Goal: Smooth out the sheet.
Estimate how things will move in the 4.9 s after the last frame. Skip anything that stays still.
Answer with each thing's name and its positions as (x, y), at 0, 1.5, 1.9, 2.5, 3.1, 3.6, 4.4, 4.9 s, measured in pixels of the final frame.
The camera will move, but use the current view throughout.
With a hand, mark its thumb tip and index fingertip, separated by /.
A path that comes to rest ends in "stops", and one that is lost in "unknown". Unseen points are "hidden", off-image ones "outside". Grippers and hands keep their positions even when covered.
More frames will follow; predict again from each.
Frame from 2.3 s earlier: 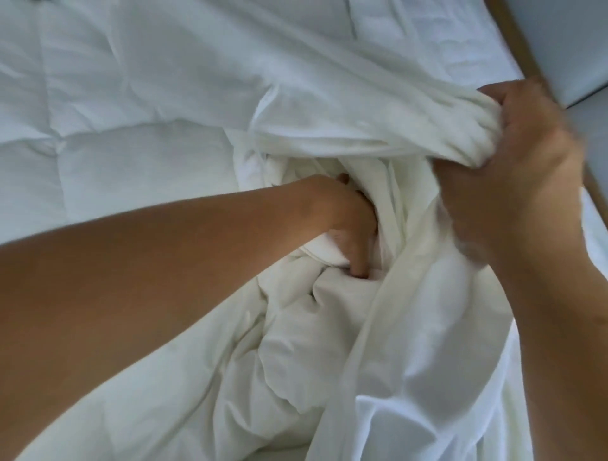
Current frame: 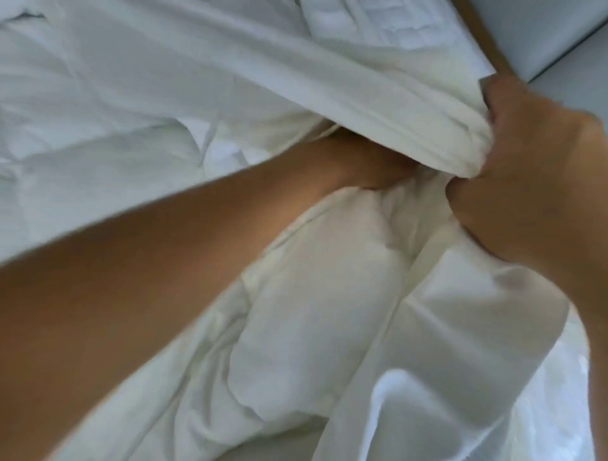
white sheet (duvet cover): hidden outside (300, 76) (205, 262) outside outside outside outside

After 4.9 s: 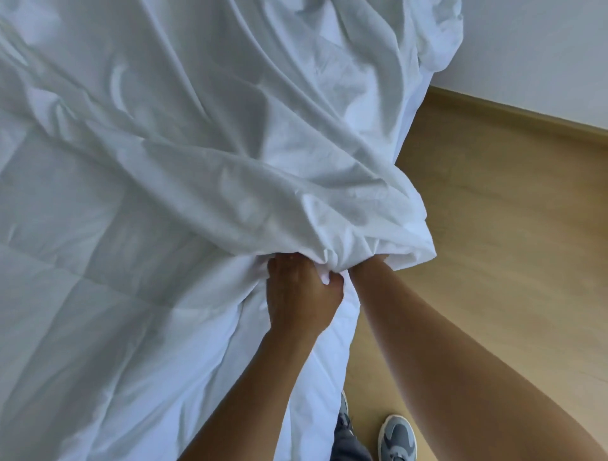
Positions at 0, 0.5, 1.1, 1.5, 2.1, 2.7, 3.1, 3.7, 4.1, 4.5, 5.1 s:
white sheet (duvet cover): (277, 91) (278, 92) (189, 102) (164, 154) (120, 148) (159, 303) (206, 249) (181, 266) outside stops
white quilted duvet: (107, 288) (102, 264) (10, 355) outside outside outside (59, 412) (83, 354) (69, 299) stops

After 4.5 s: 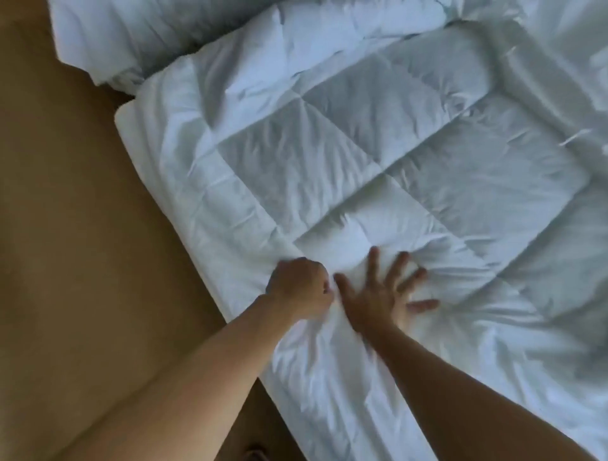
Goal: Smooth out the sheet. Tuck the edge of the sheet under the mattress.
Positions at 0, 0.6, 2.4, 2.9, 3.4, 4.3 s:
white sheet (duvet cover): (565, 57) (565, 57) outside outside outside outside
left hand: (327, 290)/(319, 282) (258, 205)/(266, 169) outside unknown
right hand: (338, 276)/(371, 253) (340, 242)/(363, 242) outside unknown

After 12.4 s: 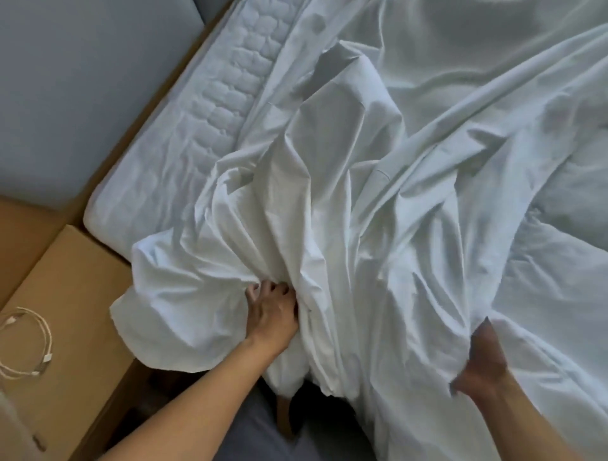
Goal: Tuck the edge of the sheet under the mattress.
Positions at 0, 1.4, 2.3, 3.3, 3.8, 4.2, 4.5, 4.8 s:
white sheet (duvet cover): (389, 181) (522, 317) (510, 374) (488, 394) (481, 372) (555, 441) (571, 426) (599, 413)
white quilted duvet: (561, 285) (561, 285) outside outside outside outside outside outside
left hand: (294, 310)/(293, 310) outside (483, 458)/outside outside/(448, 456) outside outside outside outside
right hand: (488, 294)/(433, 283) outside outside/(455, 449) (488, 440)/(488, 438) outside/(503, 446) unknown

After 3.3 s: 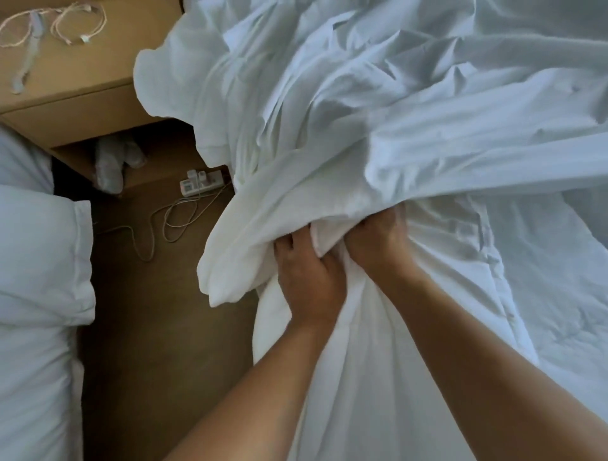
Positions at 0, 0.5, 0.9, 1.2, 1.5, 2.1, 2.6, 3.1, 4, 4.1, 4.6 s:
white sheet (duvet cover): (380, 95) (388, 167) (412, 212) (441, 206) (481, 217) (529, 259) (458, 245) (411, 235) (416, 187) (413, 188) (427, 221)
white quilted duvet: (532, 285) (515, 399) outside outside outside outside hidden hidden outside stops
left hand: (317, 234)/(297, 207) (299, 316)/(285, 301) (312, 405)/(312, 377) (310, 418)/(321, 431) (310, 426)/(321, 422) outside unknown
right hand: (346, 200)/(348, 212) (323, 322)/(355, 304) unknown

